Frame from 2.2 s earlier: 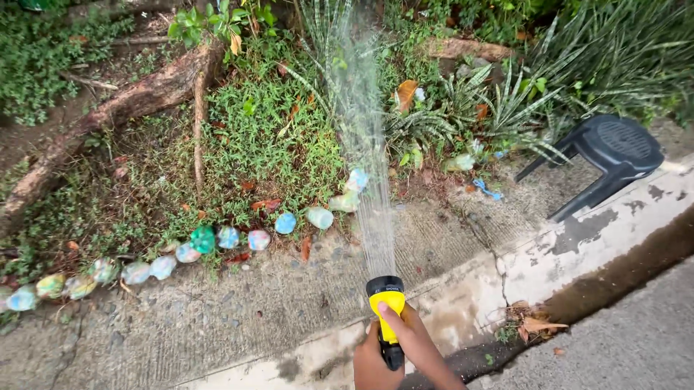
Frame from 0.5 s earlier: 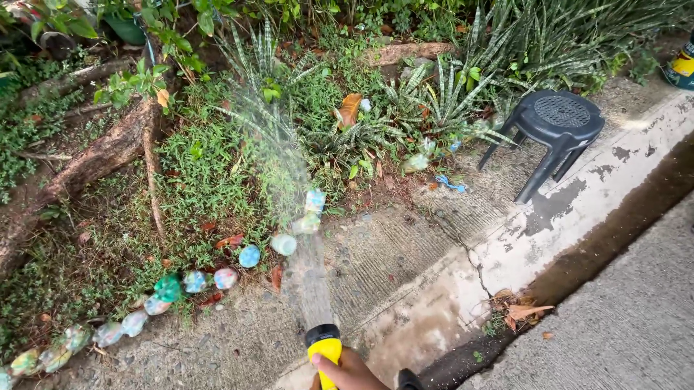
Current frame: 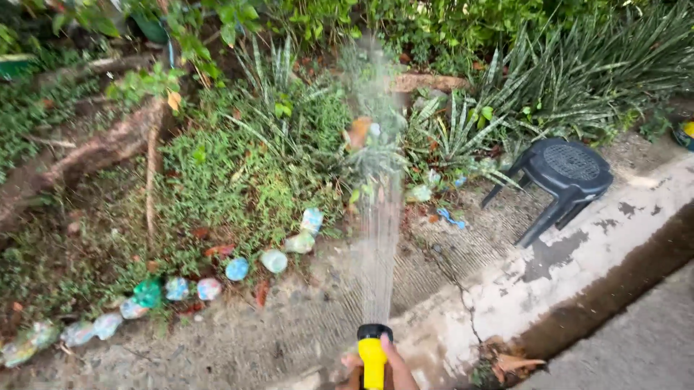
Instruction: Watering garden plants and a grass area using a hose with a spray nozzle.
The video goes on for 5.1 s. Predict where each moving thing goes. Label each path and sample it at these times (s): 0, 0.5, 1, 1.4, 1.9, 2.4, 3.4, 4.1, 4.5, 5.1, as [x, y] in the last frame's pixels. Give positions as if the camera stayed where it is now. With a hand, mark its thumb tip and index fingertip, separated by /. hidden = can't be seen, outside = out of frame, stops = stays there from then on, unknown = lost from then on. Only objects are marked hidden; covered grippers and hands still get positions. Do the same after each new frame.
yellow and black hose spray nozzle: [373, 353] [430, 335] [493, 340] [511, 336] [504, 301] [486, 264] [507, 201] [560, 181] [552, 190] [548, 196]
right hand: [380, 342]/[351, 363] [431, 318]/[419, 339] [494, 319]/[481, 341] [514, 312]/[505, 340] [500, 283]/[491, 300] [485, 245]/[473, 263] [507, 187]/[496, 199] [566, 164]/[547, 178] [556, 176]/[538, 191] [554, 179]/[535, 197]

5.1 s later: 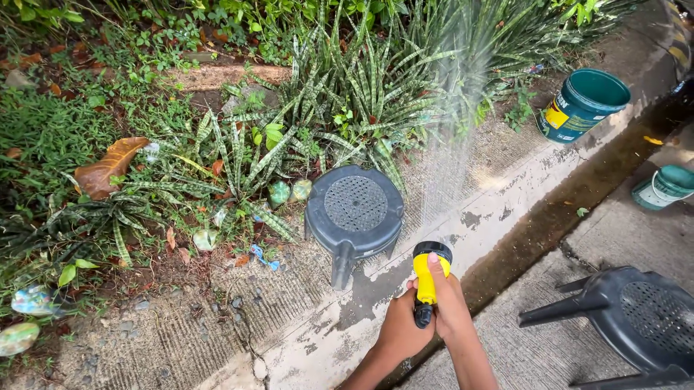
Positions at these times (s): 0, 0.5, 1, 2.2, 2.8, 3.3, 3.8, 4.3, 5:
yellow and black hose spray nozzle: [429, 275] [422, 282] [419, 282] [373, 305] [325, 351] [323, 350] [333, 341] [358, 319] [397, 299]
left hand: [432, 310]/[427, 297] [425, 318]/[421, 307] [424, 320]/[419, 312] [393, 338]/[385, 326] [350, 375]/[345, 371] [346, 372]/[340, 370] [353, 367]/[347, 359] [374, 350]/[368, 342] [405, 331]/[397, 323]
right hand: [436, 257]/[419, 269] [428, 263]/[409, 279] [425, 263]/[407, 280] [370, 283]/[360, 299] [316, 332]/[314, 353] [313, 332]/[313, 356] [325, 322]/[321, 343] [355, 299]/[346, 315] [403, 279]/[387, 295]

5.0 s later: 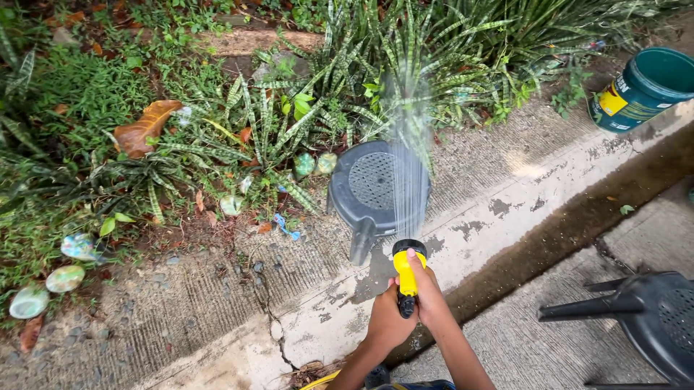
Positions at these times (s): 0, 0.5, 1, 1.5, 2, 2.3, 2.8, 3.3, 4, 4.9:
yellow and black hose spray nozzle: [408, 271] [426, 274] [429, 275] [417, 272] [434, 296] [427, 296] [424, 299] [428, 304] [439, 323] [442, 326]
left hand: [414, 302]/[407, 293] [426, 304]/[420, 294] [427, 307]/[421, 298] [417, 307]/[412, 291] [431, 331]/[429, 314] [425, 330]/[422, 310] [421, 334]/[418, 315] [422, 342]/[420, 317] [419, 348]/[422, 320] [421, 346]/[424, 327]
right hand: [415, 252]/[398, 267] [435, 256]/[417, 267] [439, 258]/[419, 271] [450, 256]/[407, 259] [467, 254]/[423, 235] [461, 247]/[416, 227] [465, 251]/[426, 227] [467, 253]/[431, 230] [483, 261]/[450, 236] [484, 262]/[449, 236]

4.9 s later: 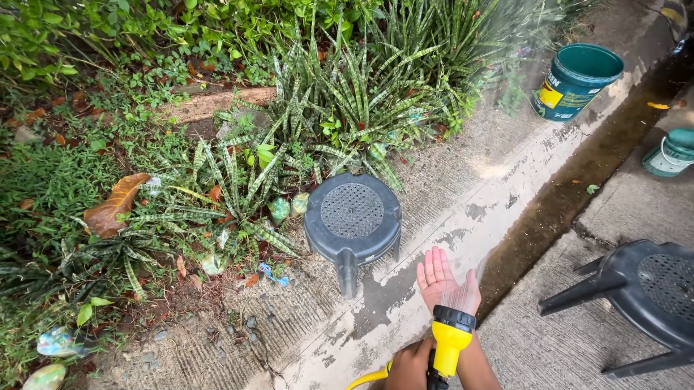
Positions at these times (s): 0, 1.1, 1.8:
yellow and black hose spray nozzle: [450, 340] [433, 336] [403, 303]
left hand: [433, 366]/[433, 345] [414, 357]/[417, 345] [414, 332]/[406, 312]
right hand: [476, 267]/[437, 248] [425, 266]/[395, 266] [414, 269]/[385, 279]

